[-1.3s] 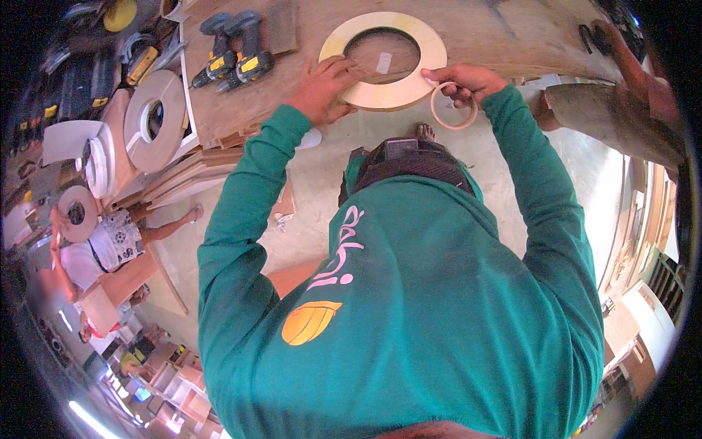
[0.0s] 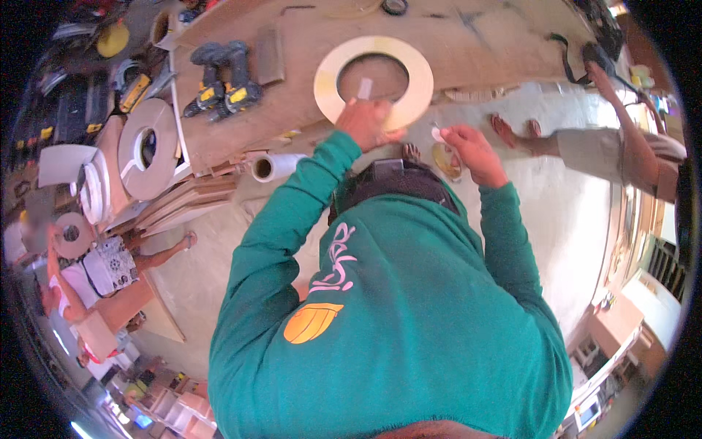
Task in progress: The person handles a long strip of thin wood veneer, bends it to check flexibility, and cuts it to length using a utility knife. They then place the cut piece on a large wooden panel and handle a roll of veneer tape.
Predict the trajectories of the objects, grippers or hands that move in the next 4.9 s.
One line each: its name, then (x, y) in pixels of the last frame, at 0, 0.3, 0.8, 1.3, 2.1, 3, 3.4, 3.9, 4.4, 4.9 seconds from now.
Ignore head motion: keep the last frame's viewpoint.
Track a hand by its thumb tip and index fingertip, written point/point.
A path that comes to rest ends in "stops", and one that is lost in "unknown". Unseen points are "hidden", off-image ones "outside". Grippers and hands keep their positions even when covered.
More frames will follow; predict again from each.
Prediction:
large cream veneer tape roll: (373, 83) (335, 57) (341, 39) (336, 34) (341, 41) (347, 45) (349, 45) (350, 48) (358, 57) (357, 60)
small masking tape roll: (448, 159) (456, 148) (474, 142) (458, 147) (398, 85) (400, 100) (397, 100) (411, 111) (403, 99) (400, 116)
left hand: (402, 136)/(383, 114) (370, 105)/(352, 79) (372, 80)/(354, 55) (346, 116)/(323, 90) (366, 85)/(358, 58) (375, 92)/(364, 61) (378, 84)/(364, 58) (378, 86)/(366, 58) (389, 97)/(377, 70) (388, 101)/(377, 71)
right hand: (443, 130)/(442, 139) (455, 122)/(453, 127) (476, 119)/(473, 119) (458, 125)/(453, 125) (385, 57)/(388, 70) (386, 68)/(393, 81) (388, 66)/(388, 81) (406, 86)/(403, 91) (401, 86)/(407, 90) (393, 89)/(396, 96)

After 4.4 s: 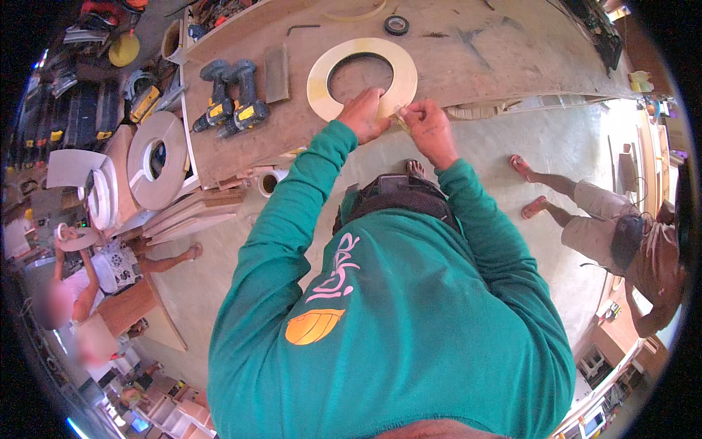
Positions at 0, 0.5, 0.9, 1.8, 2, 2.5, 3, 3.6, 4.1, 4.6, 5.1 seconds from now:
large cream veneer tape roll: (362, 81) (360, 84) (362, 81) (340, 60) (338, 58) (335, 50) (333, 48) (335, 51) (315, 53) (352, 78) (315, 69)
small masking tape roll: (406, 123) (403, 140) (400, 132) hidden hidden (338, 103) (426, 7) (407, 8) stops
left hand: (392, 121)/(380, 93) (391, 125)/(380, 95) (386, 114)/(381, 103) (327, 53)/(321, 51) (332, 48)/(313, 45) (324, 60)/(298, 52) (331, 59)/(299, 50) (338, 60)/(301, 52) (329, 70)/(326, 54) (404, 112)/(380, 89) (356, 76)/(339, 64)
right hand: (403, 110)/(409, 113) (395, 113)/(399, 119) (394, 106)/(394, 113) (343, 57)/(349, 73) (333, 57)/(335, 75) (335, 78)/(332, 90) (420, 11)/(431, 6) (345, 1)/(356, 32) (412, 15)/(403, 23) (469, 118)/(471, 111) (470, 273)/(471, 279)

